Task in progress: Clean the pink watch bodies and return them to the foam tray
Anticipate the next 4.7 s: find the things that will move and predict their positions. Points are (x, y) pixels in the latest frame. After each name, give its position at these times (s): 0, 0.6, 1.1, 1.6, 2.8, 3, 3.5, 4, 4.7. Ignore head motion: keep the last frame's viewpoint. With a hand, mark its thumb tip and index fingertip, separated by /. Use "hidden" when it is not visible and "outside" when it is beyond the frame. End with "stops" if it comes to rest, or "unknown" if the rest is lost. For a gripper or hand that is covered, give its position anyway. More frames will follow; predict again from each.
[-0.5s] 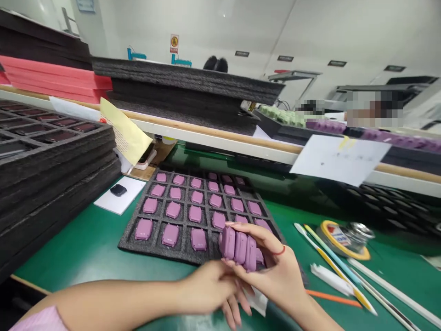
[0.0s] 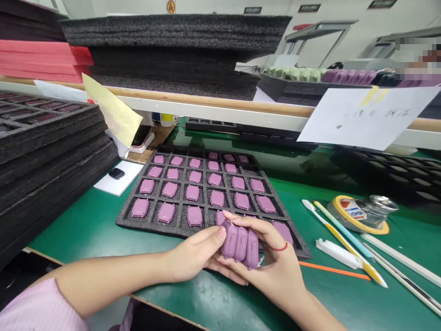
pink watch body: (252, 249) (256, 257) (246, 259) (244, 258) (248, 253) (251, 251) (255, 251) stops
pink watch body: (241, 244) (243, 251) (235, 251) (233, 255) (238, 249) (240, 246) (243, 246) stops
pink watch body: (229, 240) (231, 246) (223, 247) (220, 253) (225, 245) (227, 241) (230, 242) stops
left hand: (230, 226)/(249, 238) (233, 231)/(248, 246) (256, 276)/(246, 256) (254, 286)/(250, 243) (257, 285)/(246, 246) (248, 254)/(244, 240) (250, 272)/(251, 240) (249, 262)/(250, 240) (246, 263)/(250, 235)
right hand: (222, 253)/(233, 222) (219, 263)/(240, 214) (218, 260)/(231, 217) (267, 235)/(245, 200) (219, 262)/(239, 206) (223, 252)/(246, 201) (225, 260)/(254, 200) (228, 252)/(252, 201) (229, 252)/(257, 201)

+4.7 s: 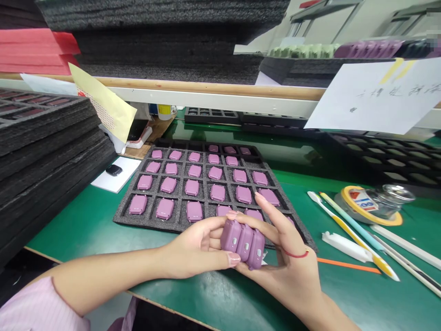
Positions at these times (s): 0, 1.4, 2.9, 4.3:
pink watch body: (256, 249) (240, 250) (242, 259) (230, 241)
pink watch body: (245, 243) (229, 247) (230, 255) (215, 241)
pink watch body: (231, 236) (217, 244) (216, 255) (203, 239)
left hand: (247, 262)/(251, 231) (255, 272)/(249, 249) (253, 283)/(251, 244) (232, 217)/(238, 233)
right hand: (229, 250)/(258, 196) (217, 258)/(241, 207) (275, 226)/(243, 194) (225, 252)/(232, 233)

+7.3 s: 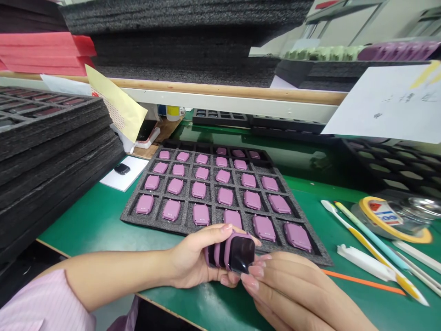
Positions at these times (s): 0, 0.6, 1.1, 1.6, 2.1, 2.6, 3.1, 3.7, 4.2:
pink watch body: (240, 253) (243, 253) (264, 226) (247, 210) stops
pink watch body: (222, 253) (220, 246) (222, 245) (228, 245) (227, 245) (233, 251) (232, 249) (233, 249) (237, 259)
pink watch body: (211, 254) (209, 245) (209, 242) (211, 247) (212, 248) (213, 251) (213, 251) (213, 250) (215, 244)
left hand: (235, 221)/(253, 244) (237, 221)/(240, 244) (243, 227)/(234, 242) (230, 211)/(244, 244) (229, 211)/(237, 245) (230, 211)/(252, 251) (231, 210)/(252, 248) (234, 211)/(244, 247) (241, 224)/(243, 255)
right hand: (279, 303)/(250, 279) (233, 260)/(240, 230) (253, 230)/(260, 208) (251, 220)/(249, 198) (236, 254)/(235, 258) (305, 215)/(303, 225) (275, 237)/(274, 234) (288, 283)/(246, 265) (227, 266)/(231, 235)

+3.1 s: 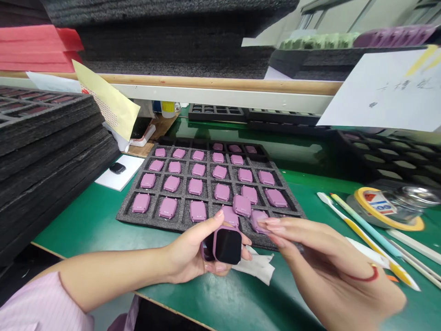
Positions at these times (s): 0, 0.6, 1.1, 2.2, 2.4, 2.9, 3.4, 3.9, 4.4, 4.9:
pink watch body: (227, 246) (228, 245) (232, 255) (245, 201) stops
pink watch body: (209, 247) (209, 247) (210, 241) (231, 260) (231, 245) (232, 244) (231, 244) (231, 243) (231, 242) (234, 254)
left hand: (226, 206)/(248, 243) (228, 206)/(240, 243) (236, 220)/(239, 251) (242, 223)/(256, 268) (232, 211)/(249, 243) (233, 212)/(236, 241) (229, 208)/(259, 237) (228, 209)/(255, 238) (229, 207)/(252, 230) (241, 227)/(237, 242)
right hand: (270, 232)/(269, 229) (283, 277)/(240, 261) (223, 262)/(226, 231) (247, 210)/(248, 186) (245, 245)/(248, 217) (248, 239)/(246, 247) (275, 216)/(280, 205) (266, 242)/(266, 233) (277, 280)/(243, 262) (226, 261)/(230, 233)

